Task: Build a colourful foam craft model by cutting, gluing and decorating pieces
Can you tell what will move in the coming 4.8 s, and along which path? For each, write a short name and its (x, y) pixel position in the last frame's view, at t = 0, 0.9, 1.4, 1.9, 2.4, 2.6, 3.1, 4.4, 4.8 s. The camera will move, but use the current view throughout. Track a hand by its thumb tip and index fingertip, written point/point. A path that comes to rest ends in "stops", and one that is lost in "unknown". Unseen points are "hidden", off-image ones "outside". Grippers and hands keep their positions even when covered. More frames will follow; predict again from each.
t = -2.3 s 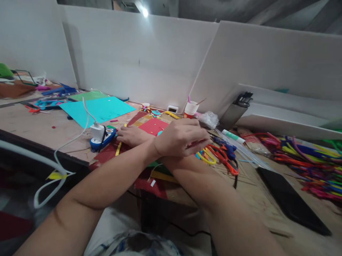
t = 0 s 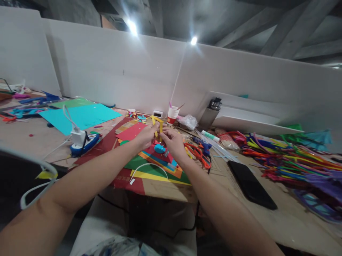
yellow foam strip: (160, 127) (160, 129) (166, 139) stops
left hand: (161, 122)/(166, 125) (164, 124)/(169, 129) (172, 134)/(173, 142) (174, 134)/(172, 141) (175, 136)/(171, 143) (175, 135)/(171, 143) (173, 134)/(171, 140) (173, 135)/(172, 136) (175, 139)/(171, 142)
right hand: (160, 133)/(160, 138) (167, 127)/(168, 128) (167, 128)/(168, 132) (168, 128)/(167, 130) (169, 128)/(168, 130) (169, 128)/(167, 130) (168, 129)/(167, 129) (169, 128)/(168, 131) (171, 127)/(170, 130)

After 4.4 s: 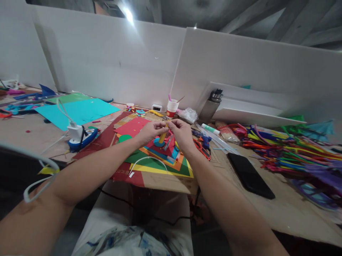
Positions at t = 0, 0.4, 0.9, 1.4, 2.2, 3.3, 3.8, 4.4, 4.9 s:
yellow foam strip: (164, 132) (165, 131) (168, 126) (163, 122) (168, 128) (171, 126) (170, 122) (162, 117) (158, 122)
left hand: (172, 128)/(170, 130) (173, 133)/(169, 135) (171, 128)/(168, 133) (166, 124)/(164, 129) (174, 131)/(169, 135) (173, 134)/(171, 138) (168, 123)/(166, 128) (160, 115)/(159, 115) (156, 111)/(155, 114)
right hand: (167, 122)/(166, 124) (169, 121)/(168, 123) (173, 119)/(171, 122) (170, 156)/(169, 141) (171, 122)/(172, 125) (175, 120)/(175, 124) (178, 118)/(177, 121) (172, 122)/(172, 125) (162, 130)/(163, 134)

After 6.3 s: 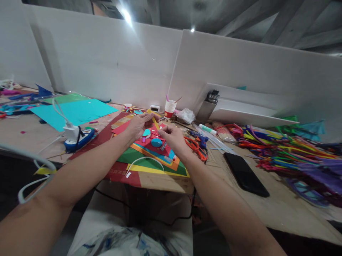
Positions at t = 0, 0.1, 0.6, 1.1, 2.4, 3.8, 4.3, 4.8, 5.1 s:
yellow foam strip: (155, 122) (155, 122) (156, 119) (154, 123) (154, 114) (149, 113) stops
scissors with yellow and red handles: (176, 143) (176, 143) (176, 143) (176, 143) (176, 143) hidden (171, 132) stops
left hand: (155, 113)/(157, 118) (152, 110)/(155, 115) (150, 109)/(158, 120) (152, 113)/(154, 116) (150, 114)/(152, 115) (148, 115)/(149, 117) (148, 114)/(149, 117) stops
right hand: (158, 130)/(160, 134) (157, 130)/(160, 135) (158, 129)/(160, 133) (156, 131)/(160, 136) (171, 127)/(171, 131) unknown

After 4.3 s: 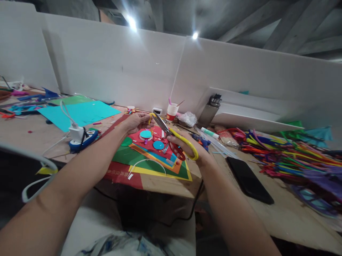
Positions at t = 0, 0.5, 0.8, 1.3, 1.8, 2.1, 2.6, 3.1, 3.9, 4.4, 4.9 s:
yellow foam strip: (152, 116) (152, 116) (152, 116) (152, 116) (152, 116) (152, 117) (153, 122) (164, 133) (167, 137) (156, 132) (157, 135)
scissors with yellow and red handles: (174, 134) (174, 135) (174, 135) (174, 136) (173, 136) (173, 137) (174, 133) (185, 124) (181, 126) (174, 140) (176, 143)
left hand: (151, 116)/(152, 119) (153, 115)/(152, 119) (153, 116)/(153, 120) (153, 119)/(153, 122) (153, 120)/(153, 124) (153, 120)/(152, 123) (155, 121)/(153, 124) (170, 131)/(166, 135) (172, 138)/(167, 142) (163, 126)/(160, 129) (165, 130)/(161, 133)
right hand: (166, 137)/(172, 143) (165, 137)/(173, 144) (166, 137)/(170, 142) (167, 137)/(171, 144) (165, 137)/(171, 151) (166, 137)/(167, 145) (167, 135)/(169, 139) (173, 126)/(177, 117) (170, 129)/(175, 121) (176, 142)/(174, 139) (179, 145)/(179, 143)

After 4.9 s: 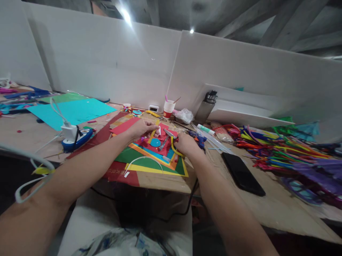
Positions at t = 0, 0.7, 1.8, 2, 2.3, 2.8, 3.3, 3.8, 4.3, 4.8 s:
yellow foam strip: (153, 132) (158, 140) (171, 124) (163, 131) (161, 127) (162, 124) (161, 125) (160, 125) (163, 127) (165, 131)
left hand: (161, 127)/(158, 131) (168, 133)/(163, 141) (163, 128)/(160, 137) (161, 123)/(161, 135) (163, 130)/(158, 135) (164, 128)/(159, 132) (163, 128)/(159, 131) (163, 128)/(159, 131) (165, 130)/(161, 132) (167, 134)/(162, 136)
right hand: (176, 142)/(175, 141) (164, 129)/(164, 131) (176, 122)/(175, 124) (163, 130)/(162, 133) (159, 134)/(158, 136) (158, 134)/(159, 136) (157, 136)/(157, 137) (157, 136)/(158, 137) (162, 129)/(163, 132) (165, 127)/(166, 130)

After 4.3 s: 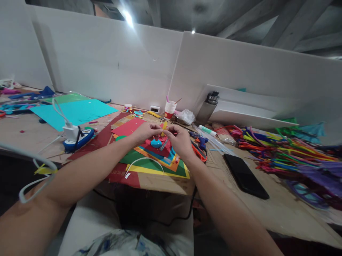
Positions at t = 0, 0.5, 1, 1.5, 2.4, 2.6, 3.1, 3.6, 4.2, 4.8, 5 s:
left hand: (166, 131)/(162, 133) (168, 135)/(164, 136) (165, 135)/(163, 137) (166, 135)/(163, 137) (165, 136)/(163, 138) (166, 136)/(163, 138) (168, 137)/(164, 139) (169, 133)/(165, 137) (169, 135)/(167, 139) (164, 125)/(161, 128) (163, 123)/(159, 127)
right hand: (164, 130)/(164, 132) (166, 128)/(168, 131) (167, 128)/(168, 131) (167, 129)/(170, 130) (167, 129)/(171, 129) (167, 129)/(172, 128) (169, 130)/(171, 125) (169, 129)/(170, 126) (168, 129)/(169, 125) stops

